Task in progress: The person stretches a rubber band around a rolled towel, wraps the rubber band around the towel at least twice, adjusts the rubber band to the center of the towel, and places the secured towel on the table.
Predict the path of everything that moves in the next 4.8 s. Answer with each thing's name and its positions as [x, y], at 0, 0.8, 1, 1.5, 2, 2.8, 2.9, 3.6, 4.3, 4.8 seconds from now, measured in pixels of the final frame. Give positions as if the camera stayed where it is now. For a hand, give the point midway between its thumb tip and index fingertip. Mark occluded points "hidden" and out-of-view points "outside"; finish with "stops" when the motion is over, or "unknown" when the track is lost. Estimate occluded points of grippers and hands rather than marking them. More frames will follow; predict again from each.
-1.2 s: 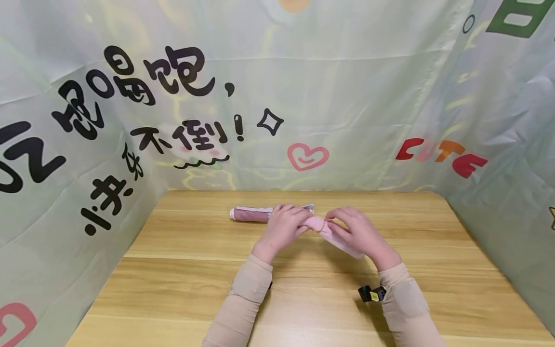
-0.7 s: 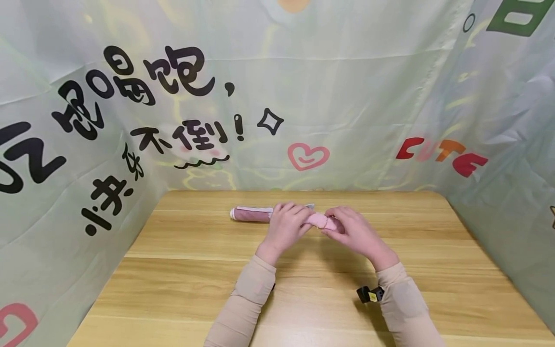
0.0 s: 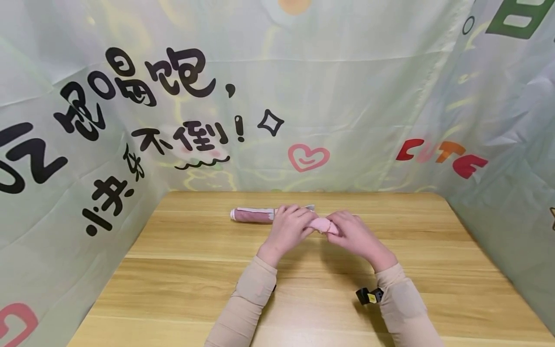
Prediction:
light pink rolled towel: [328, 227] [327, 226] [327, 226] [321, 219] [312, 216] [291, 220] [287, 220] [270, 221] [268, 225] [271, 227]
thin tan rubber band: [329, 227] [328, 226] [328, 226] [321, 219] [312, 216] [291, 220] [287, 220] [270, 221] [268, 225] [271, 227]
left hand: [322, 223] [323, 224] [321, 223] [315, 217] [305, 215] [268, 220] [264, 220] [247, 220] stops
right hand: [330, 230] [332, 231] [331, 230] [335, 224] [340, 221] [322, 223] [319, 223] [300, 224] stops

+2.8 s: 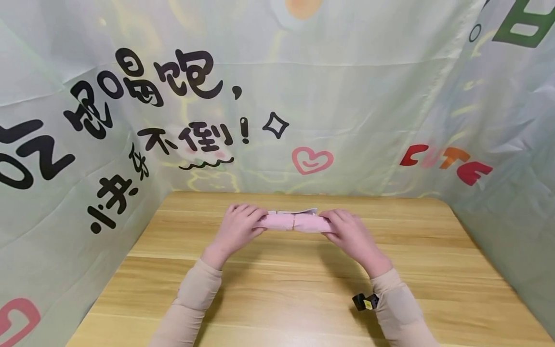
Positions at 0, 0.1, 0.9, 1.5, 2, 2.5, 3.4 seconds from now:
light pink rolled towel: [294, 223] [290, 223] [273, 223] [271, 227] [273, 229] stops
thin tan rubber band: [294, 223] [290, 223] [273, 223] [271, 227] [273, 229] stops
left hand: [271, 222] [267, 222] [250, 221] [248, 224] [251, 224] [252, 226] [251, 229]
right hand: [326, 226] [322, 226] [303, 226] [301, 227] [301, 227] [305, 232] [305, 233]

